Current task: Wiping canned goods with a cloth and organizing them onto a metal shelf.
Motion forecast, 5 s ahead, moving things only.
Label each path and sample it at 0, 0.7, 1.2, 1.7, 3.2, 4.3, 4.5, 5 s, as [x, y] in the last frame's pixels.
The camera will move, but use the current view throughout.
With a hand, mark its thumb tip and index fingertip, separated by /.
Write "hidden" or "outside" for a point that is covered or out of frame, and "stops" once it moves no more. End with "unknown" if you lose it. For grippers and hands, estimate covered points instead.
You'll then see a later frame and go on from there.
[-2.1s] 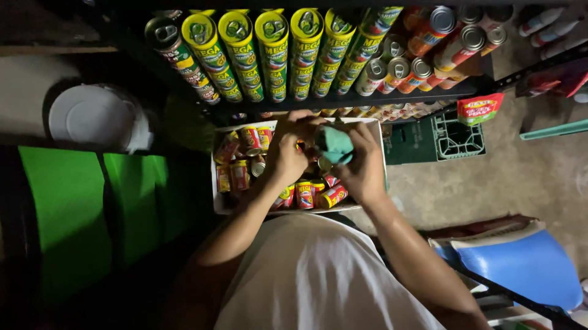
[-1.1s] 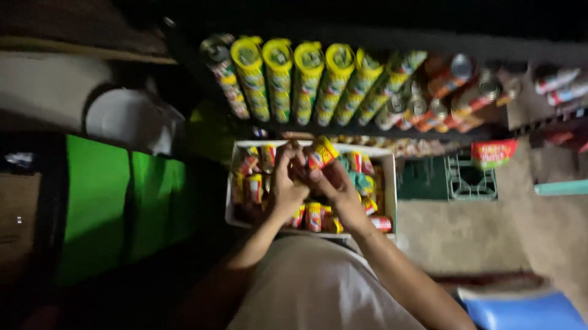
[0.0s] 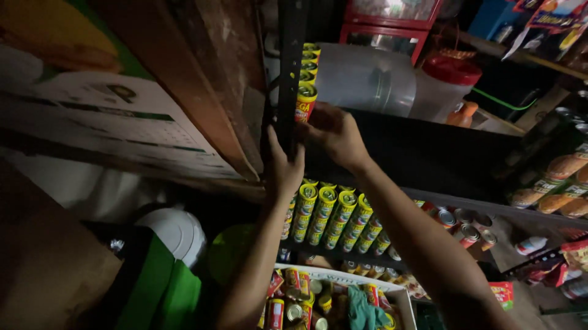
teal cleaning cloth: [365, 310] [365, 310] [365, 310] [398, 313] [425, 312] [434, 313] [448, 296] [430, 309]
red and yellow sardine can: hidden hidden hidden outside hidden hidden [410, 325] outside
left hand: [300, 138]/[270, 123] [302, 161]/[270, 133] [342, 296]/[336, 263] outside [378, 305]/[387, 314] [399, 286]/[410, 306] [402, 303]/[416, 320] outside
right hand: [297, 133]/[300, 109] [295, 133]/[306, 118] outside/[361, 306] outside/[403, 329] [397, 321]/[406, 316] outside/[415, 317] [423, 299]/[433, 295] [406, 327]/[416, 317]

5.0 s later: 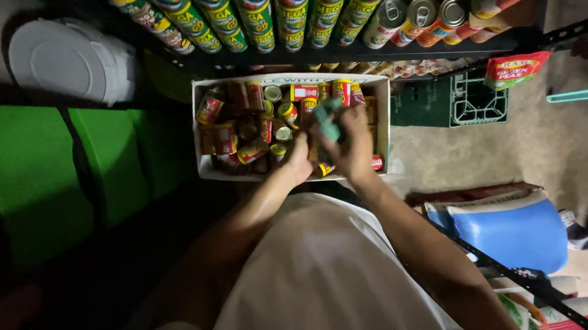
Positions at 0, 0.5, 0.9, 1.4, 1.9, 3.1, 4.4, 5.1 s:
teal cleaning cloth: [327, 119] [271, 153] [230, 164] [240, 149] [289, 143] [362, 137] [341, 134] [351, 111]
red and yellow sardine can: [317, 145] [277, 141] [242, 154] [234, 149] [272, 122] [337, 133] [322, 128] [292, 121]
left hand: [306, 128]/[320, 132] [274, 119]/[288, 133] [230, 145]/[245, 156] [231, 132]/[242, 141] [262, 116]/[275, 119] [334, 142]/[349, 105] [318, 140]/[332, 103] [297, 127]/[277, 98]
right hand: [317, 131]/[332, 118] [261, 166]/[274, 152] [215, 167]/[236, 157] [232, 166]/[240, 152] [280, 159]/[285, 150] [355, 149]/[360, 139] [339, 144]/[343, 133] [322, 150]/[324, 118]

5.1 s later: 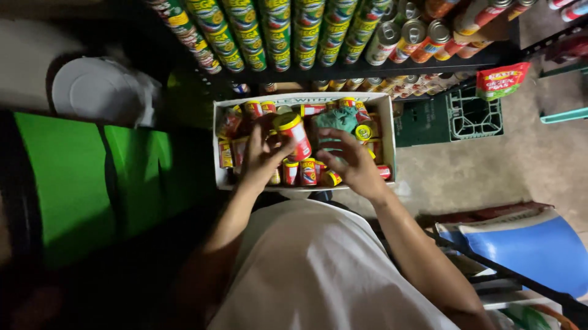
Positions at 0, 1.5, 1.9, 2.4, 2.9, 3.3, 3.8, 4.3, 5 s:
teal cleaning cloth: [334, 126] [334, 126] [334, 126] [334, 126] [334, 126] [351, 119] [350, 135] [325, 125] [296, 130]
red and yellow sardine can: [293, 136] outside outside outside outside hidden hidden hidden hidden
red and yellow sardine can: hidden hidden hidden hidden hidden [312, 163] [312, 150] [305, 148] [292, 145]
left hand: [298, 141]/[279, 117] outside outside [375, 11]/outside [311, 161]/[306, 145] [315, 172]/[311, 156] [311, 149]/[306, 149] [295, 133]/[308, 137] [288, 119]/[294, 131]
right hand: [321, 161]/[321, 132] outside outside [365, 13]/outside [347, 157]/[351, 129] [352, 134]/[342, 130] [346, 138]/[349, 133] [314, 142]/[327, 119] [312, 126]/[326, 112]

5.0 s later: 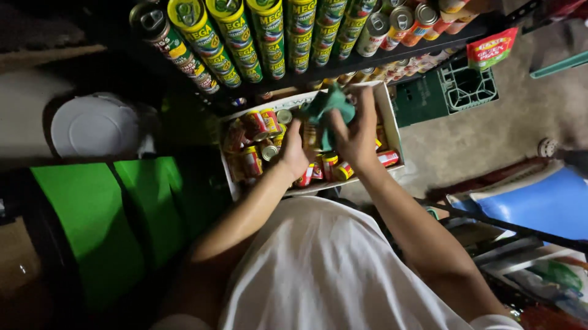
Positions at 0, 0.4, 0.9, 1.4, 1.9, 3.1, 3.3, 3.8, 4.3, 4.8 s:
teal cleaning cloth: [328, 112] [321, 126] [359, 108] [383, 94] [381, 113] [352, 112] [359, 111] [360, 119] [366, 120] [363, 100]
red and yellow sardine can: [311, 136] [307, 144] [323, 135] hidden hidden [314, 93] [318, 96] [319, 94] [312, 94] [329, 104]
left hand: [302, 109]/[310, 120] [301, 104]/[314, 122] [311, 91]/[335, 105] [321, 107]/[332, 107] [322, 90]/[328, 87] [309, 92]/[312, 94] [315, 92]/[316, 92] [317, 94]/[317, 97] [337, 98]/[314, 82] [341, 122]/[337, 87]
right hand: [330, 111]/[342, 92] [326, 122]/[336, 106] [346, 108]/[362, 84] [357, 108]/[372, 88] [353, 131]/[365, 99] [349, 127]/[343, 115] [349, 120]/[351, 99] [350, 128]/[349, 108] [354, 131]/[356, 114] [355, 138]/[353, 119]

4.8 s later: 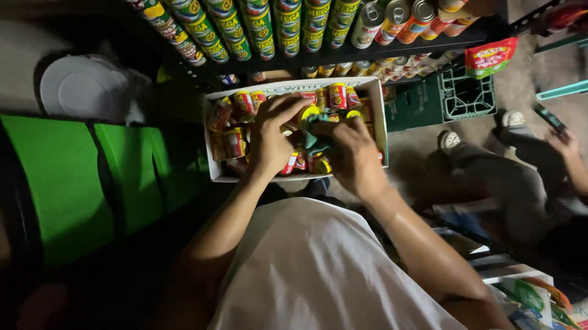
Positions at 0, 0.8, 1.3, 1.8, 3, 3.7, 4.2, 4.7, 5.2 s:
teal cleaning cloth: [317, 133] [309, 134] [307, 143] [321, 138] [316, 132] stops
red and yellow sardine can: [301, 116] [296, 122] [295, 124] [278, 121] [303, 72] hidden hidden hidden hidden
left hand: [314, 134]/[311, 100] [307, 138]/[306, 111] [298, 133]/[305, 109] [299, 134]/[287, 103] [291, 56]/[294, 41] unknown
right hand: [322, 155]/[320, 138] [319, 154]/[309, 131] [310, 166]/[306, 137] [329, 150]/[335, 128] [297, 107]/[315, 69] unknown

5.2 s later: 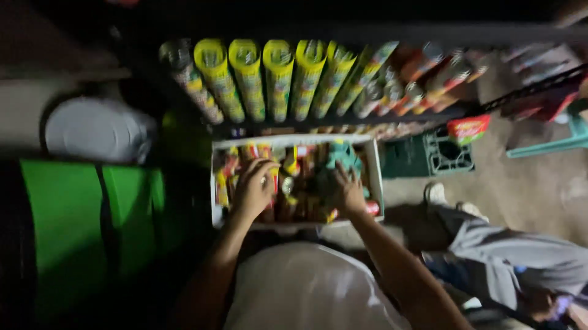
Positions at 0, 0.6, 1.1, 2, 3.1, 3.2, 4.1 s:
teal cleaning cloth: [341, 163] [343, 172] [333, 170] [299, 181] [315, 190] [338, 172] [349, 185]
red and yellow sardine can: hidden [294, 197] [315, 190] [286, 194] [318, 185] [321, 184] hidden
left hand: [269, 178]/[279, 166] [301, 207]/[300, 188] [307, 176]/[314, 177] [281, 177]/[291, 178] [310, 152]/[325, 166] [320, 162]/[330, 165] [333, 151]/[350, 158]
right hand: [337, 193]/[331, 171] [356, 172]/[354, 163] [321, 170]/[336, 152] [292, 194]/[303, 183] [316, 204]/[322, 192] [341, 187]/[348, 176] [349, 195]/[358, 185]

